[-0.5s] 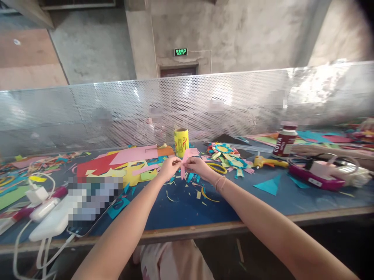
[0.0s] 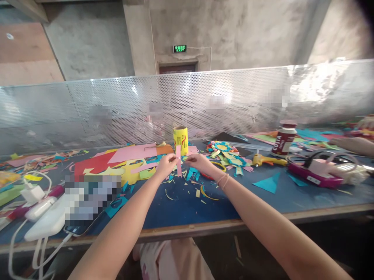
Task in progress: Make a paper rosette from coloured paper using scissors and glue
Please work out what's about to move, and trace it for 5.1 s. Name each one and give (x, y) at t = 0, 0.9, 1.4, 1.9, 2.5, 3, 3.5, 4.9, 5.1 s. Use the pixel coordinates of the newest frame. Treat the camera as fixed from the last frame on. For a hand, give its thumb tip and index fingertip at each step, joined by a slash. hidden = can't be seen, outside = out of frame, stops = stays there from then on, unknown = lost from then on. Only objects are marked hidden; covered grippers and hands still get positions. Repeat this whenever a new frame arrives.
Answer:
pink paper strip: (179, 160) (167, 151) (171, 153) (175, 155) (175, 155) (175, 156) (175, 155) (177, 159) (179, 160)
red and yellow scissors: (217, 166) (202, 160) (196, 162) (196, 162) (197, 162) (196, 163) (197, 161) (206, 172) (206, 172)
yellow hot glue gun: (265, 160) (265, 160) (265, 160) (265, 160) (265, 160) (265, 160) (265, 160) hidden (258, 146)
left hand: (179, 159)/(179, 161) (170, 152)/(169, 156) (173, 154)/(170, 159) (176, 156)/(173, 160) (178, 157)/(174, 161) (176, 157)/(175, 161) (176, 158)/(175, 160) (179, 163)/(175, 162) (180, 164)/(178, 164)
right hand: (188, 164)/(187, 164) (193, 159)/(200, 158) (187, 164)/(192, 163) (187, 164)/(194, 164) (187, 164)/(194, 165) (188, 165)/(195, 166) (191, 161)/(200, 165) unknown

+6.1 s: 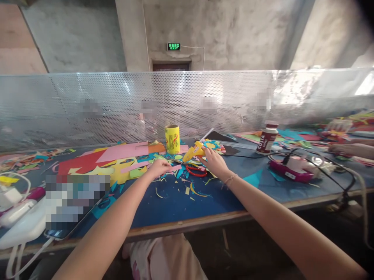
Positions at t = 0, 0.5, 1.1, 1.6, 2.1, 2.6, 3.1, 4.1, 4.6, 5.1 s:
pink paper strip: (174, 168) (174, 168) (173, 165) (165, 163) (166, 165) (163, 162) (162, 154) (175, 152) (174, 155) (173, 157)
yellow hot glue gun: (195, 152) (195, 153) (195, 153) (226, 152) (253, 152) (259, 159) stops
pale green paper rosette: (177, 158) (177, 158) (177, 158) (177, 158) (177, 158) (177, 158) (171, 160) (159, 163) (163, 163) (162, 158)
left hand: (174, 169)/(171, 171) (174, 168)/(172, 170) (173, 165)/(171, 167) (169, 161)/(165, 159) (170, 162)/(167, 160) (167, 158)/(163, 157) (164, 154)/(159, 154) (151, 167)/(147, 164) (160, 166)/(155, 162) (159, 158)/(152, 151)
right hand: (198, 156)/(201, 150) (198, 157)/(200, 151) (198, 157)/(201, 151) (226, 153)/(234, 153) (255, 154)/(262, 153) (234, 147)/(229, 144) (159, 160)/(162, 161) (173, 153)/(174, 153) unknown

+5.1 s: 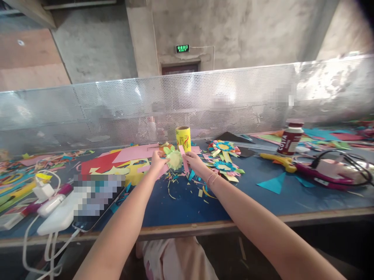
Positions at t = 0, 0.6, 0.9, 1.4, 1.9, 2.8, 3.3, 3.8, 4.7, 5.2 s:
pale green paper rosette: (174, 159) (166, 145) (163, 143) (168, 144) (163, 142) (164, 141) hidden hidden (165, 142) (172, 144)
left hand: (171, 159)/(163, 153) (166, 148)/(162, 150) (165, 147)/(161, 147) (168, 148)/(166, 146) (163, 146)/(160, 144) (165, 145)/(165, 145) unknown

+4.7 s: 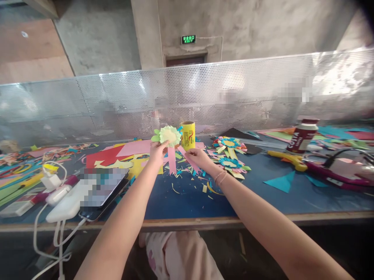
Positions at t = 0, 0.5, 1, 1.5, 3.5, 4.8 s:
pale green paper rosette: (169, 136) (177, 138) (177, 139) (178, 139) (179, 138) (182, 139)
left hand: (171, 141)/(167, 142) (178, 143)/(174, 145) unknown

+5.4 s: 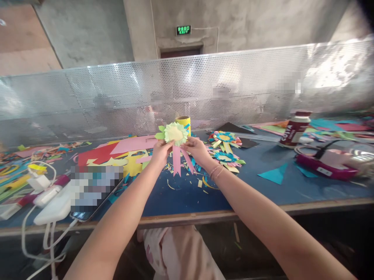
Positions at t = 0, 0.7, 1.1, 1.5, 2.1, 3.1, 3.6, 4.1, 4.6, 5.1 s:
pink paper strip: (188, 159) (188, 156) (191, 156) (191, 156) (190, 157) (190, 155) (190, 158) (192, 157) (174, 145) (165, 138)
pale green paper rosette: (176, 134) (176, 133) (179, 134) (179, 134) (178, 134) (175, 136) (177, 136) (179, 136) (156, 134) (145, 133)
left hand: (177, 140)/(175, 137) (176, 139)/(175, 139) (179, 140)/(177, 139) (179, 140)/(177, 139) (180, 140)/(177, 140) (178, 141)/(177, 138) (179, 143)/(179, 141) (179, 142)/(177, 136) (158, 138)/(156, 138) (151, 139)/(147, 136)

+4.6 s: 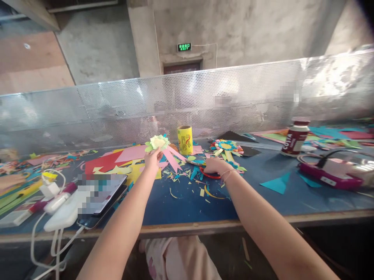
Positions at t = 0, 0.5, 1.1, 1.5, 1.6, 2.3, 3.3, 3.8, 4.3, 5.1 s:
pink paper strip: (177, 154) (168, 147) (166, 141) (165, 139) (165, 139) (165, 138) (167, 138) (167, 138) (168, 139) (159, 135)
red and yellow scissors: (207, 173) (207, 172) (207, 174) (204, 166) (202, 159) (212, 139) hidden hidden (231, 141) (197, 164)
pale green paper rosette: (159, 143) (149, 142) (145, 139) (144, 138) (143, 138) (143, 137) (145, 136) (145, 137) (146, 137) (138, 137)
blue and yellow paper rosette: (231, 166) (231, 166) (231, 166) (231, 166) (231, 166) (231, 166) (231, 166) (230, 156) (228, 146) (226, 147)
left hand: (162, 147)/(159, 147) (155, 148)/(151, 145) (150, 146)/(146, 144) (148, 145)/(145, 143) (148, 145)/(145, 143) (148, 144)/(146, 142) (150, 144)/(147, 142) (150, 144)/(147, 142) (150, 145)/(148, 143) (143, 144)/(141, 143)
right hand: (207, 171)/(206, 168) (208, 170)/(203, 166) (208, 172)/(204, 167) (201, 162)/(204, 162) (202, 158)/(204, 157) (200, 140)/(207, 140) unknown

